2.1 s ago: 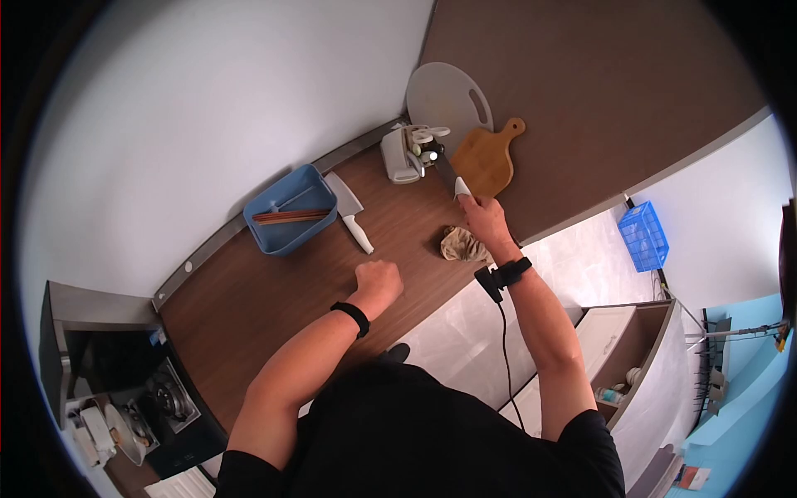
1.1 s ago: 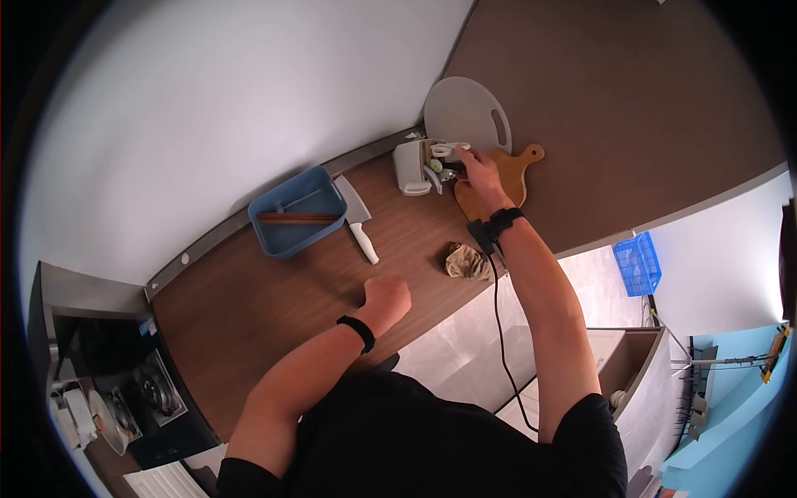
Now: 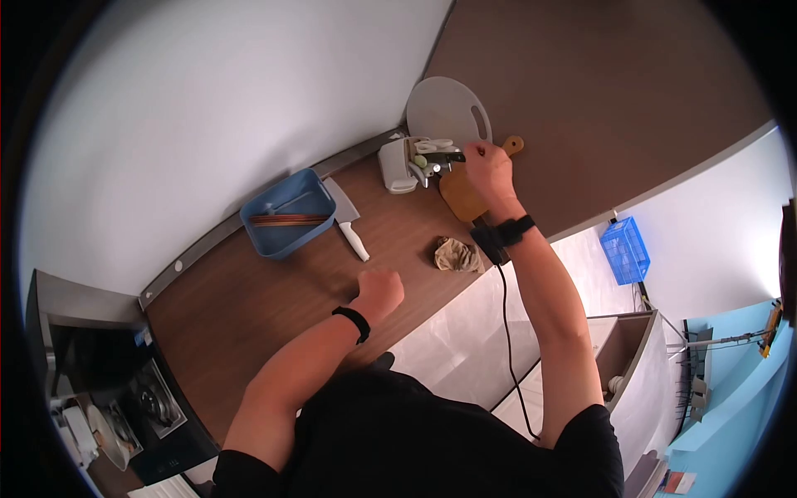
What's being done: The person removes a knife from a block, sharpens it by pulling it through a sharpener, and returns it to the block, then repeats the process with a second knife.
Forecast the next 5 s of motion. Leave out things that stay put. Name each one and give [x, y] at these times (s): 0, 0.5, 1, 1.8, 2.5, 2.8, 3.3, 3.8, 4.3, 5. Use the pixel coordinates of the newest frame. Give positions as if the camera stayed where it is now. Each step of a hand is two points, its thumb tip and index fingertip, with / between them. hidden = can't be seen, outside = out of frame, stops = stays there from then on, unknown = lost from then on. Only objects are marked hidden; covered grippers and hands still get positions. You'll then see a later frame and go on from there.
black-handled chef's knife: [450, 157] [515, 261] [512, 297] [421, 328] [406, 304] [406, 297] [408, 309] [413, 320] [405, 301] [404, 296]
left hand: [391, 284]/[389, 286] [396, 284]/[389, 288] [404, 268]/[394, 270] [401, 261]/[397, 261] stops
right hand: [473, 147]/[473, 152] [534, 333]/[520, 320] [513, 342]/[496, 336] [439, 359]/[436, 364] [407, 315]/[411, 321] [404, 299]/[406, 306] [412, 324]/[414, 332] [422, 343]/[423, 351] [406, 307]/[408, 316] [403, 297]/[405, 307]

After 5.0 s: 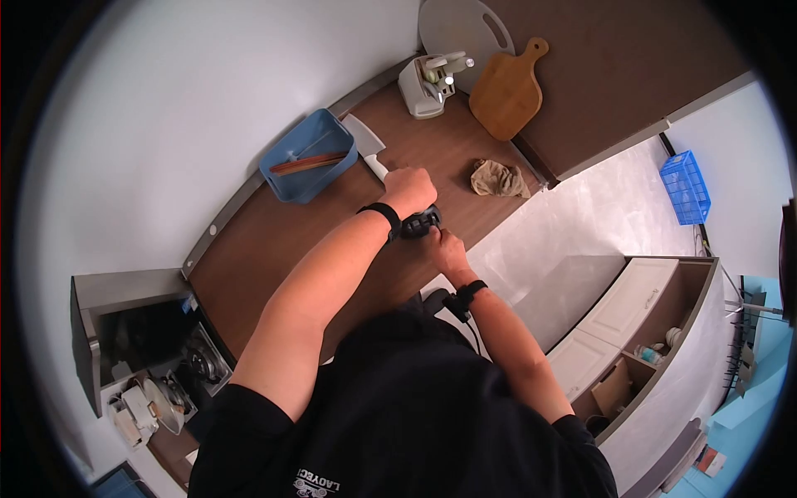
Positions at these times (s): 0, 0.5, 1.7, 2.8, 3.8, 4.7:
black-handled chef's knife: [436, 227] [445, 252] [449, 258] [447, 253] [463, 264] [488, 223]
right hand: [434, 227]/[439, 239] [458, 280]/[461, 292] [464, 287]/[466, 299] [457, 279]/[464, 292] [491, 289]/[487, 314] [513, 264]/[505, 296]

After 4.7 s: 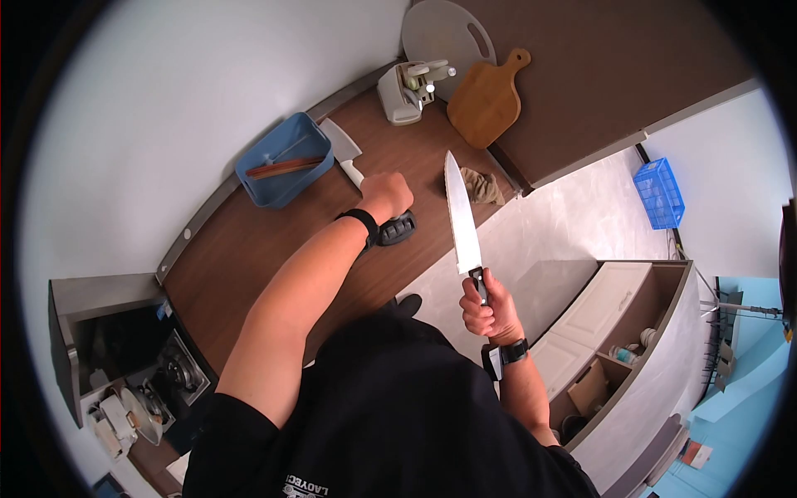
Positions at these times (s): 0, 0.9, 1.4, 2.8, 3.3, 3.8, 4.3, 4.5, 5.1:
black-handled chef's knife: [464, 230] [467, 134] [447, 115] [432, 82] stops
small white-handled paring knife: [426, 90] [426, 90] [426, 90] [426, 90] [426, 90] [424, 94] [422, 93] [425, 93] [462, 133]
left hand: [404, 190]/[395, 195] [403, 197]/[400, 202] stops
right hand: [489, 270]/[482, 301] [478, 162]/[484, 167] [463, 141]/[464, 155] [434, 85]/[447, 85] [423, 81]/[437, 101] [428, 86]/[437, 103] [422, 83]/[433, 102] [426, 79]/[439, 94] [513, 159]/[502, 174]

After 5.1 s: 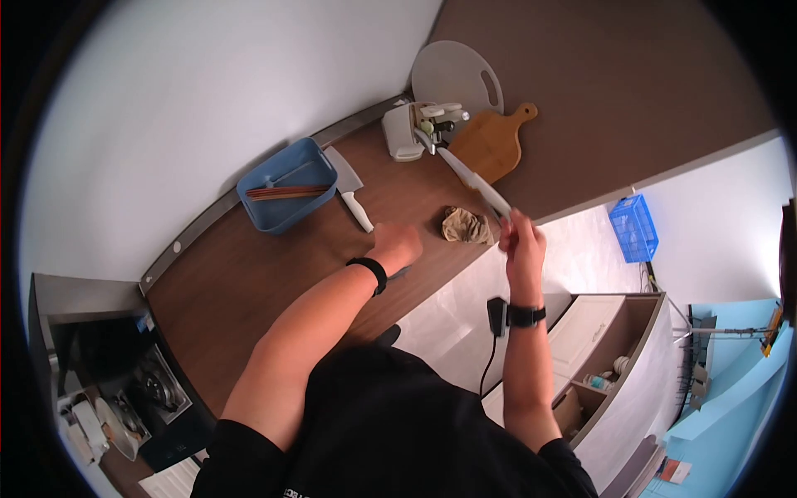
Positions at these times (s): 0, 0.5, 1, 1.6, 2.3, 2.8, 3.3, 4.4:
small white-handled paring knife: [476, 183] [516, 269] [485, 262] [431, 301] [421, 287] [415, 288] [414, 283] [410, 276]
right hand: [519, 212]/[508, 224] [513, 309]/[502, 311] [470, 303]/[464, 298] [439, 318]/[438, 325] [427, 301]/[428, 305] [423, 300]/[422, 304] [417, 298]/[422, 302] [411, 290]/[418, 296]

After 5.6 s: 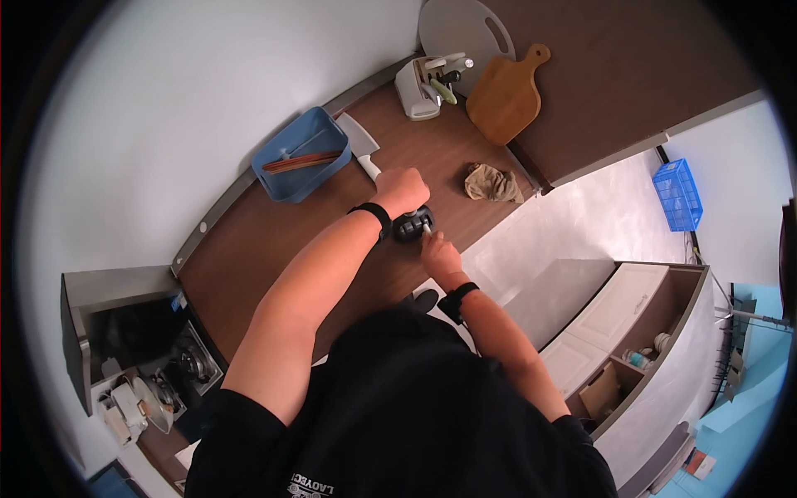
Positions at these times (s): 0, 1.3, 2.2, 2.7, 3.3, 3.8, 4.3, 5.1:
small white-handled paring knife: [426, 228] [433, 242] [428, 233] [432, 243] [435, 250] [432, 240] [426, 226] [429, 250]
right hand: [427, 235]/[436, 244] [435, 255]/[443, 260] [427, 243]/[437, 252] [433, 258]/[442, 263] [437, 265]/[447, 272] [427, 260]/[440, 261] [424, 233]/[435, 241] [434, 265]/[444, 271]

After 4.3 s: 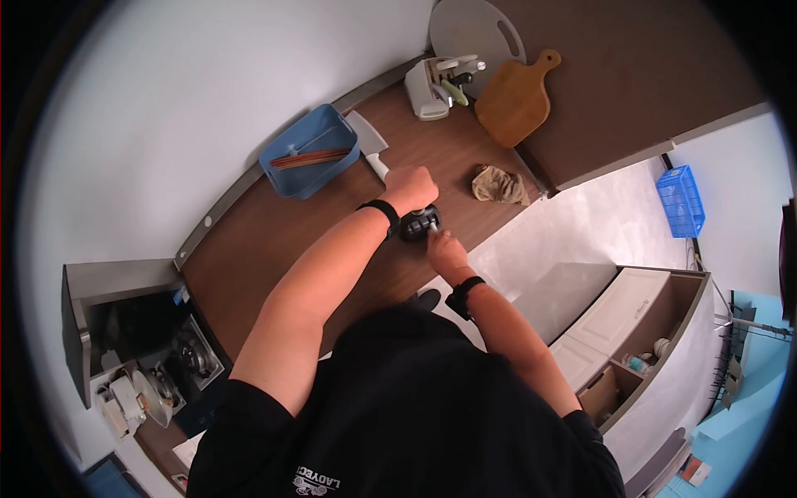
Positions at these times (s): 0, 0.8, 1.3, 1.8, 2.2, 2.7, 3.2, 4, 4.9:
small white-handled paring knife: [433, 225] [436, 250] [428, 241] [437, 255] [426, 232] [427, 227] [431, 246] [425, 231] [431, 253]
right hand: [431, 232]/[441, 241] [440, 264]/[450, 271] [427, 254]/[438, 260] [440, 272]/[447, 277] [426, 239]/[435, 249] [416, 237]/[428, 241] [434, 265]/[442, 272] [421, 245]/[430, 248] [438, 269]/[447, 277]

